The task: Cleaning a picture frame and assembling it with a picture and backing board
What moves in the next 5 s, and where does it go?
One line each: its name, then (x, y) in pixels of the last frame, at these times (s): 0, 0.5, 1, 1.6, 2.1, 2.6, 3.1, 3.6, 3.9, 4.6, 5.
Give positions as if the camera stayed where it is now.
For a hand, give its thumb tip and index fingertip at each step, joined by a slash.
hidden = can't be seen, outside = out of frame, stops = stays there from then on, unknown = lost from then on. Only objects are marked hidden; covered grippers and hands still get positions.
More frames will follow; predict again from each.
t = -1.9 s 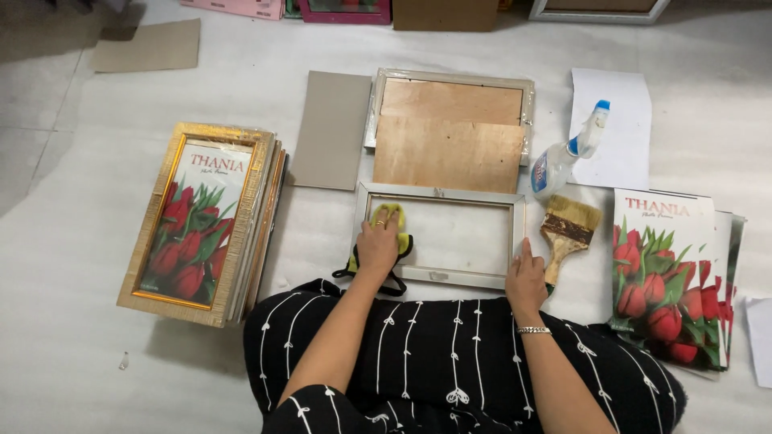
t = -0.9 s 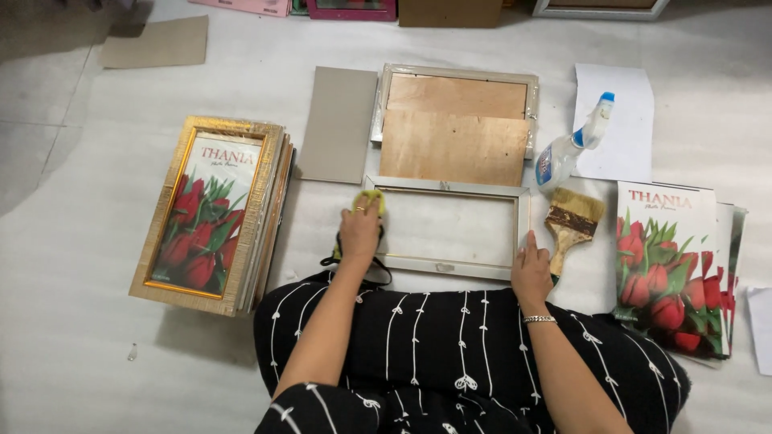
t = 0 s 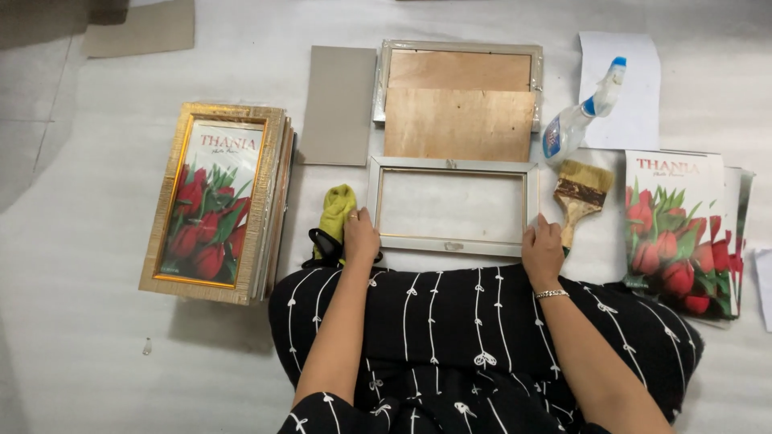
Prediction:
red tulip picture card: (673, 229) (673, 229) (664, 216) (707, 170) (471, 224) (464, 207) (461, 205) (459, 182) (451, 205) (459, 204) (458, 203)
left hand: (375, 231)/(364, 210) (370, 228)/(362, 212) (389, 217)/(383, 199) (382, 208)/(382, 198) (381, 219)/(377, 186) (387, 221)/(394, 201) (393, 208)/(397, 196) (389, 195)/(388, 198) (386, 200)/(384, 197) (397, 217)/(393, 191) (398, 216)/(391, 191)
right hand: (530, 228)/(540, 216) (622, 229)/(643, 214) (603, 228)/(637, 214) (713, 244)/(721, 225) (495, 248)/(481, 236) (489, 237)/(475, 225) (504, 233)/(503, 229) (548, 233)/(551, 215) (529, 231)/(535, 216) (506, 232)/(516, 212) (503, 232)/(515, 211)

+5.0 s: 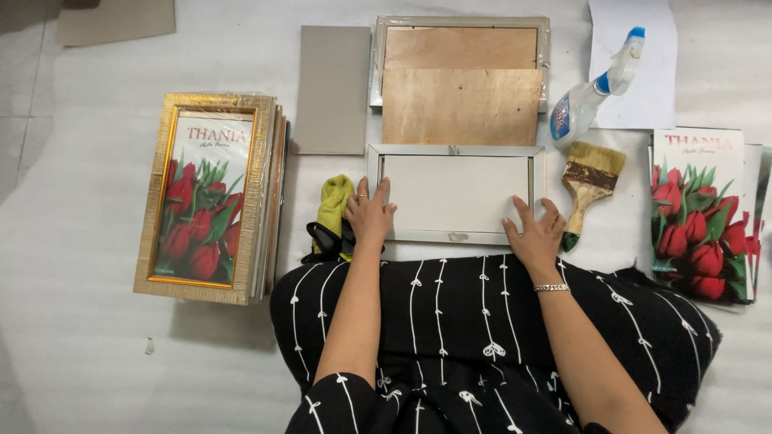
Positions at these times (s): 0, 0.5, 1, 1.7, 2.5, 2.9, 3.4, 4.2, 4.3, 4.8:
plywood backing board: (461, 107) (461, 107) (462, 108) (459, 94) (466, 194) (463, 196) stops
left hand: (394, 207)/(386, 181) (395, 208)/(384, 182) (398, 205)/(380, 177) (389, 200)/(376, 180) (380, 201)/(379, 188) (382, 205)/(380, 188) (382, 205)/(380, 191) (400, 212)/(395, 186) (418, 212)/(397, 185) (453, 223)/(441, 178)
right hand: (503, 220)/(515, 199) (502, 221)/(514, 201) (527, 152)/(541, 134) (541, 100)/(542, 97) (553, 201)/(550, 200) (536, 211)/(540, 207) (534, 213)/(539, 201) (507, 214)/(519, 195) (503, 214)/(518, 193) (492, 215)/(503, 193)

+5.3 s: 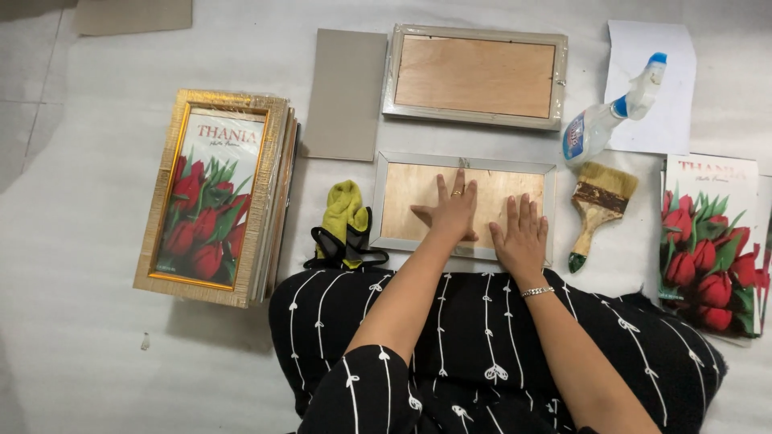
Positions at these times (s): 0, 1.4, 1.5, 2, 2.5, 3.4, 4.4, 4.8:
wide wooden paintbrush: (598, 203) (598, 203) (598, 203) (585, 201) (592, 237) (562, 147) (477, 243) (365, 222)
left hand: (477, 235)/(473, 183) (378, 233)/(355, 212) (386, 233)/(359, 215) (389, 226)/(359, 203) (447, 224)/(432, 186) (458, 228)/(438, 188) (379, 220)/(362, 215) (318, 196)/(344, 207)
right hand: (490, 222)/(511, 198) (510, 224)/(522, 202) (513, 225)/(529, 203) (562, 240)/(589, 232) (618, 208)/(642, 210) (549, 154)/(550, 140) (480, 244)/(480, 243) (372, 222)/(372, 221)

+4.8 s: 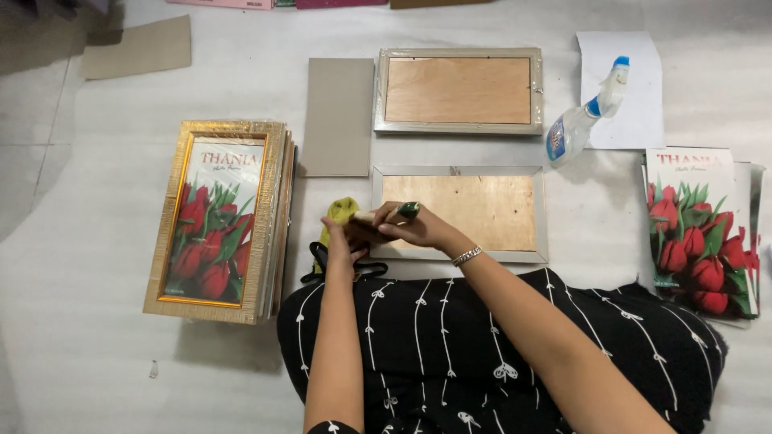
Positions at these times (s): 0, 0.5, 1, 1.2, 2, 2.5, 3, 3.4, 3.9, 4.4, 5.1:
wide wooden paintbrush: (374, 223) (475, 243) (456, 221) (406, 241) (391, 155) (477, 187) (513, 234) (483, 192) (494, 192) (493, 222) (462, 171)
left hand: (324, 208)/(349, 219) (325, 213)/(353, 218) (323, 210)/(350, 209) (321, 211)/(352, 208) (370, 218)/(354, 211) (389, 240)/(364, 215) (389, 239)/(365, 216) (390, 240)/(366, 216) (388, 241)/(364, 215) (389, 237)/(365, 215) (383, 228)/(366, 215)
right hand: (377, 228)/(377, 228) (480, 250)/(481, 246) (460, 218)/(455, 211) (404, 227)/(403, 221) (395, 168)/(386, 147) (488, 197)/(481, 182) (509, 227)/(503, 218) (482, 195)/(482, 185) (495, 188)/(499, 179) (491, 210)/(490, 206) (461, 168)/(464, 158)

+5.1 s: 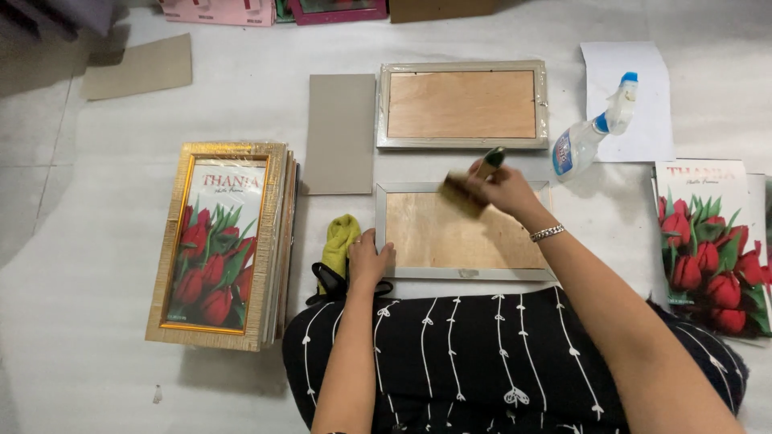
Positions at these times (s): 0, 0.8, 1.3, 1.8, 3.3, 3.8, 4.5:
wide wooden paintbrush: (468, 188) (453, 189) (440, 162) (447, 166) (408, 257) (415, 219) (473, 243)
left hand: (390, 244)/(373, 231) (384, 235)/(375, 233) (375, 228)/(378, 239) (370, 225)/(378, 236) (357, 221)/(379, 233) (359, 220)/(380, 233) (383, 232)/(383, 237)
right hand: (467, 184)/(470, 173) (455, 186)/(455, 174) (438, 175)/(436, 163) (440, 169)/(445, 158) (401, 250)/(400, 245) (410, 204)/(413, 196) (472, 231)/(470, 229)

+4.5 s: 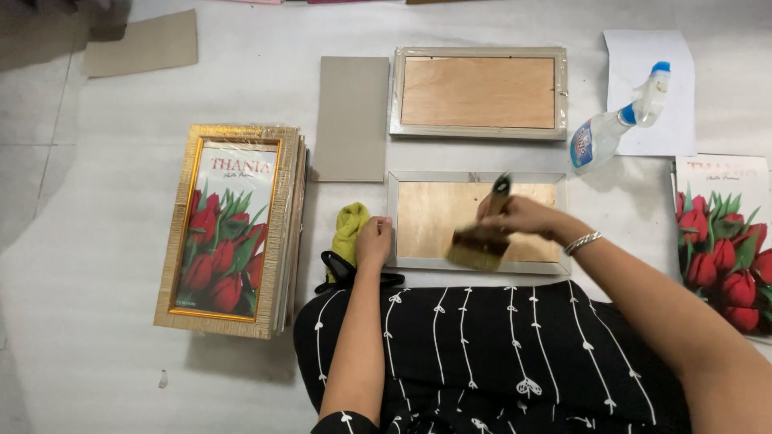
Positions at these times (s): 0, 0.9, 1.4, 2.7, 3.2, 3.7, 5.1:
wide wooden paintbrush: (482, 235) (564, 170) (582, 151) (607, 212) (396, 228) (528, 235) (630, 209)
left hand: (390, 221)/(389, 226) (393, 224)/(387, 224) (389, 223)/(384, 222) (368, 209)/(375, 211) (344, 214)/(351, 203) (347, 213)/(359, 205) (367, 210)/(365, 207)
right hand: (482, 223)/(479, 220) (563, 167)/(567, 161) (582, 157)/(591, 151) (600, 213)/(603, 221) (388, 231)/(395, 222) (535, 235)/(543, 227) (627, 219)/(632, 207)

